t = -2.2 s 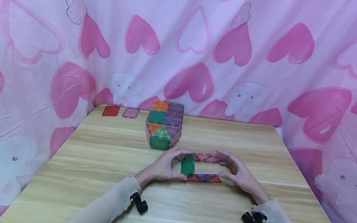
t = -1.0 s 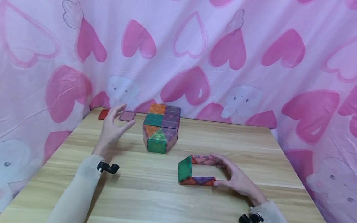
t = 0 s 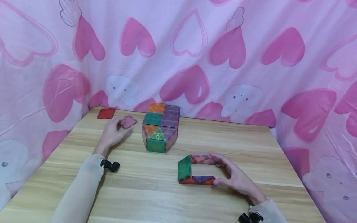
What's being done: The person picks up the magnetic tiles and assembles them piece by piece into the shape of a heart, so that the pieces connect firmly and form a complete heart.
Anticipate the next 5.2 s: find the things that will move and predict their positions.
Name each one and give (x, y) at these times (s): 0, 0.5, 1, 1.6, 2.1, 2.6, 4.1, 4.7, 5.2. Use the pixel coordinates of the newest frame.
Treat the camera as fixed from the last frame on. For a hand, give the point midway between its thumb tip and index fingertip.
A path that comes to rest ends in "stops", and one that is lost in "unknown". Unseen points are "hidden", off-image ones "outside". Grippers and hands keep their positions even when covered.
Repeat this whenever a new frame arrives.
pink square magnetic tile: (128, 122) (128, 126) (124, 118) (154, 114) (200, 162) (202, 165) stops
left hand: (127, 124) (125, 127) (118, 118) (147, 116) (196, 161) (199, 166) (197, 161) (135, 107) (106, 115)

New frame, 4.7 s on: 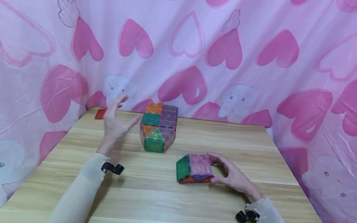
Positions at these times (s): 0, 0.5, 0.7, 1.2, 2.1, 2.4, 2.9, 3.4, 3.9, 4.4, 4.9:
red square magnetic tile: (101, 114) (101, 114) (105, 114) (108, 117) (112, 124) (112, 123) (112, 112) (145, 107) (201, 144) (213, 166) (212, 166)
left hand: (133, 107) (104, 115) (104, 117) (107, 123) (106, 124) (106, 122) (104, 107) (137, 104) (198, 142) (214, 165) (199, 166)

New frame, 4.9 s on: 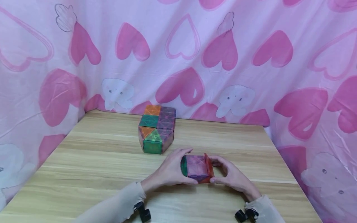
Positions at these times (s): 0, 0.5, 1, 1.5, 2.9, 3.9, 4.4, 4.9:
pink square magnetic tile: (196, 165) (196, 164) (196, 165) (197, 164) (205, 172) (210, 157) hidden hidden
small trapezoid magnetic tile assembly: (195, 170) (194, 170) (194, 169) (193, 167) (199, 163) (201, 148) (197, 139) (186, 129)
left hand: (197, 166) (185, 172) (185, 171) (185, 167) (142, 119) (143, 126) (144, 127) (146, 128)
right hand: (209, 169) (209, 171) (210, 170) (209, 166) (215, 160) (221, 150) (207, 143) (194, 132)

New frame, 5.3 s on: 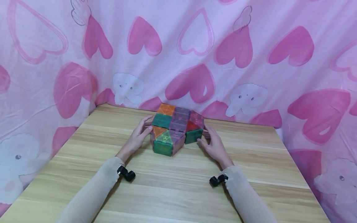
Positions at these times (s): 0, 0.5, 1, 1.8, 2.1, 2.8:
small trapezoid magnetic tile assembly: (195, 126) (199, 124) (193, 120) (189, 120) (187, 118) (175, 115)
large multicolored magnetic tile assembly: (170, 129) (177, 139) (181, 141) (193, 145) (195, 143) (192, 134)
left hand: (152, 122) (156, 130) (158, 135) (162, 149) (162, 129) (167, 125)
right hand: (201, 131) (205, 130) (207, 131) (223, 150) (224, 146) (219, 129)

